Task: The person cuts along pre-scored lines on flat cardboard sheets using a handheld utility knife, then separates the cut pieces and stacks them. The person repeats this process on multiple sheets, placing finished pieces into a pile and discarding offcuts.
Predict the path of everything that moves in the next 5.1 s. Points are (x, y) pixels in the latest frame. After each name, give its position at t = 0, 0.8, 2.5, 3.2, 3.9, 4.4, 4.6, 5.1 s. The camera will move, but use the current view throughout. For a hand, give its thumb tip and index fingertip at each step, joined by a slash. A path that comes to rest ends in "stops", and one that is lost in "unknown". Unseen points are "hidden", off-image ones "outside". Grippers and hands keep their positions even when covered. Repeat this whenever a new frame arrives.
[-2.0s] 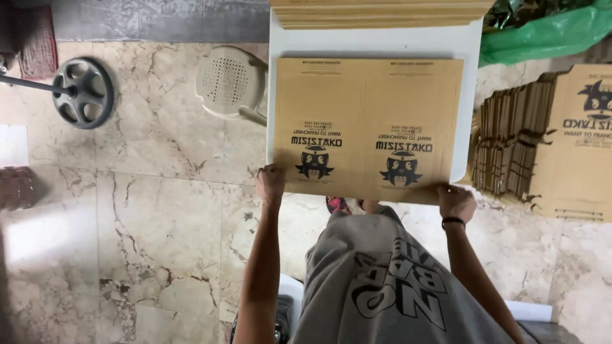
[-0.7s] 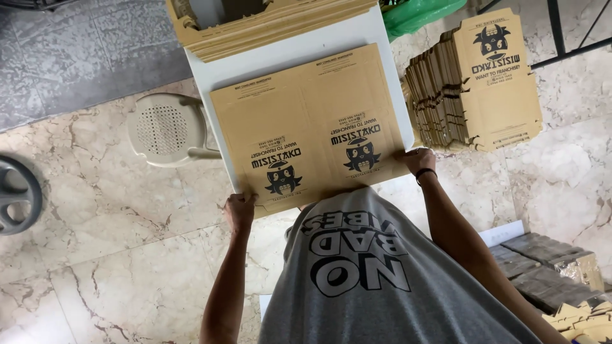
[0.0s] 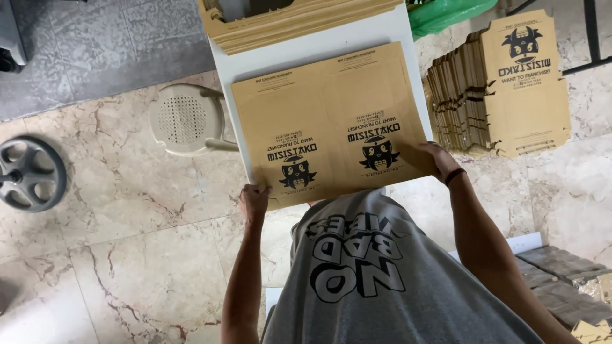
bunch of printed die-cut cardboard sheets: (331, 124) (319, 139) (331, 144) (319, 137) stops
left hand: (272, 189)/(260, 189) (248, 194)/(243, 181) (243, 124)/(238, 118) (382, 184)/(388, 151) (374, 176)/(393, 147) (371, 176)/(390, 150) (373, 174)/(393, 150) (393, 157)/(381, 111)
right hand: (414, 146)/(416, 145) (389, 177)/(391, 178) unknown

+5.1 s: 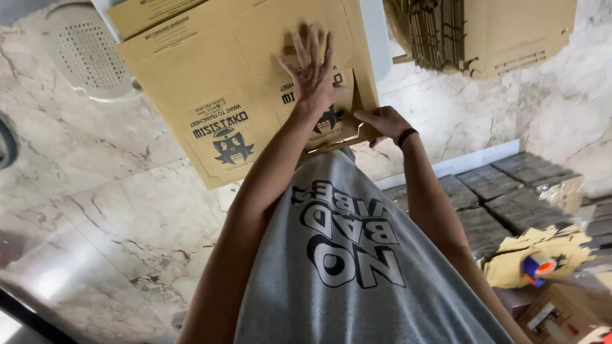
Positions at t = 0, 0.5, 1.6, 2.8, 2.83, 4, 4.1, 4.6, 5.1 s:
bunch of printed die-cut cardboard sheets: (255, 76) (251, 79) (254, 75) (250, 59) (248, 64) (249, 92) (249, 93) (251, 90) (250, 108)
left hand: (353, 93)/(331, 34) (333, 69)/(331, 21) (323, 58)/(325, 4) (346, 47)/outside (347, 50)/outside (269, 162)/(249, 114) (271, 161)/(245, 113) (252, 152)/(250, 114) (246, 167)/(229, 118)
right hand: (356, 115)/(358, 122) (360, 81)/(357, 98) (355, 51)/(357, 71) (365, 11)/(344, 44) (366, 15)/(346, 51) (260, 170)/(272, 174) (257, 171)/(270, 174) (249, 174)/(257, 174) (213, 186)/(211, 197)

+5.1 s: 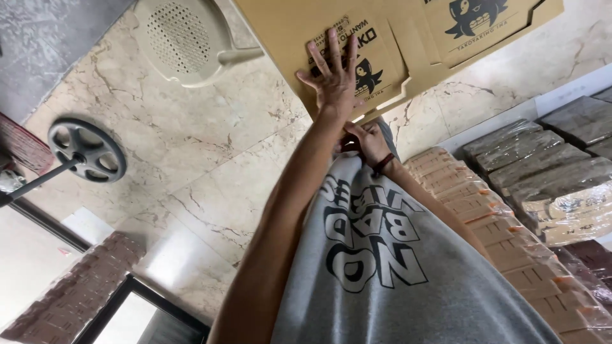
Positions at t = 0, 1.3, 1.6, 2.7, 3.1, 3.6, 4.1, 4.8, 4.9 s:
bunch of printed die-cut cardboard sheets: (382, 11) outside outside outside outside outside outside outside outside
left hand: (367, 103)/(352, 37) (304, 86)/(317, 93) (283, 73)/(315, 85) (258, 51)/(283, 53) (256, 15)/(279, 14) (323, 119)/(331, 121) (329, 114)/(345, 114) outside outside
right hand: (346, 124)/(344, 138) (320, 91)/(349, 96) (301, 64)/(334, 71) (307, 70)/(328, 74) (310, 62)/(328, 73) (422, 12)/(441, 21) (410, 31)/(441, 56) (413, 9)/(432, 31) (414, 1)/(404, 32)

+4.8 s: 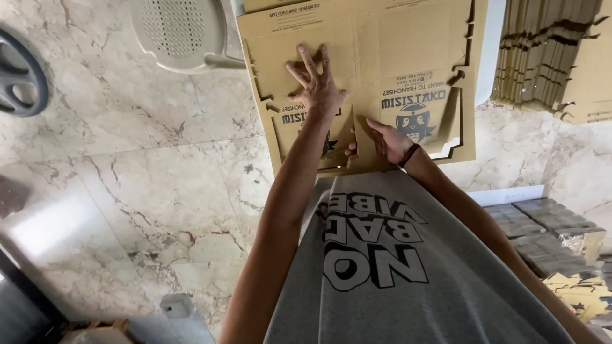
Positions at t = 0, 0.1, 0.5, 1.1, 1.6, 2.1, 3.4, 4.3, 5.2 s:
left hand: (350, 94)/(322, 45) (350, 94)/(324, 44) (350, 94)/(324, 43) (348, 95)/(322, 46) (337, 93)/(322, 45) (325, 88)/(322, 44) (340, 88)/(337, 67) (371, 94)/(357, 105) (361, 85)/(371, 102)
right hand: (366, 118)/(373, 139) (368, 114)/(355, 131) (363, 113)/(352, 125) (364, 103)/(354, 121) (368, 104)/(365, 117) (374, 100)/(367, 120) (369, 105)/(365, 120) (375, 107)/(382, 123) (358, 79)/(381, 99)

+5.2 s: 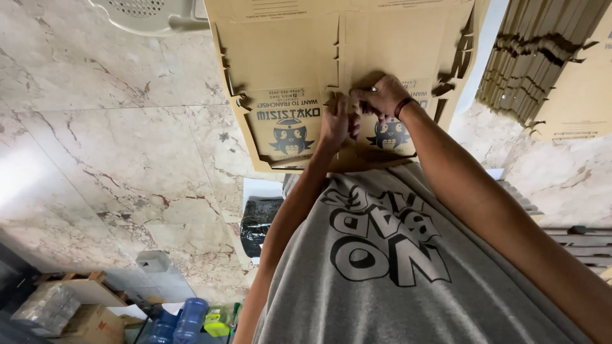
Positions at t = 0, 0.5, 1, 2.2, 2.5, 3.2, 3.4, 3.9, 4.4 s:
bunch of printed die-cut cardboard sheets: (346, 82) (346, 83) (347, 84) (343, 79) (355, 80) (340, 88) (337, 97) (337, 93) (338, 102)
left hand: (346, 94)/(355, 113) (345, 94)/(358, 110) (350, 92)/(361, 116) (353, 79)/(358, 93) (386, 81)/(392, 137) (326, 186)/(329, 157) (303, 181)/(298, 171) (284, 190)/(289, 173) (297, 171)/(308, 152)
right hand: (344, 90)/(365, 114) (355, 87)/(372, 109) (364, 92)/(371, 100) (363, 83)/(360, 77) (360, 74)/(371, 70) (375, 128)/(384, 145) (325, 177)/(337, 161) (309, 180)/(317, 177) (325, 181)/(333, 183)

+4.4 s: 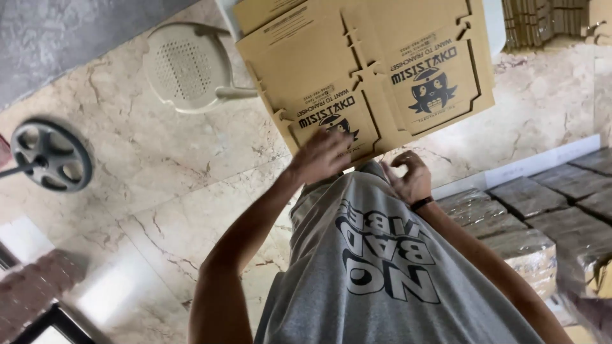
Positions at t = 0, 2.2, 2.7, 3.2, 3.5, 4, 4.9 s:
bunch of printed die-cut cardboard sheets: (367, 73) (352, 71) (361, 65) (368, 56) (369, 55) (371, 55) (360, 53)
left hand: (350, 157)/(355, 132) (313, 170)/(296, 164) (293, 163)/(281, 156) (457, 84)/(436, 35) (467, 86)/(448, 33) (454, 101)/(456, 46) (441, 95)/(453, 42)
right hand: (382, 160)/(391, 162) (516, 25)/(519, 19) (477, 89)/(478, 94) (481, 94)/(478, 99) (476, 96)/(479, 104) (482, 97)/(480, 98) (474, 93)/(484, 91)

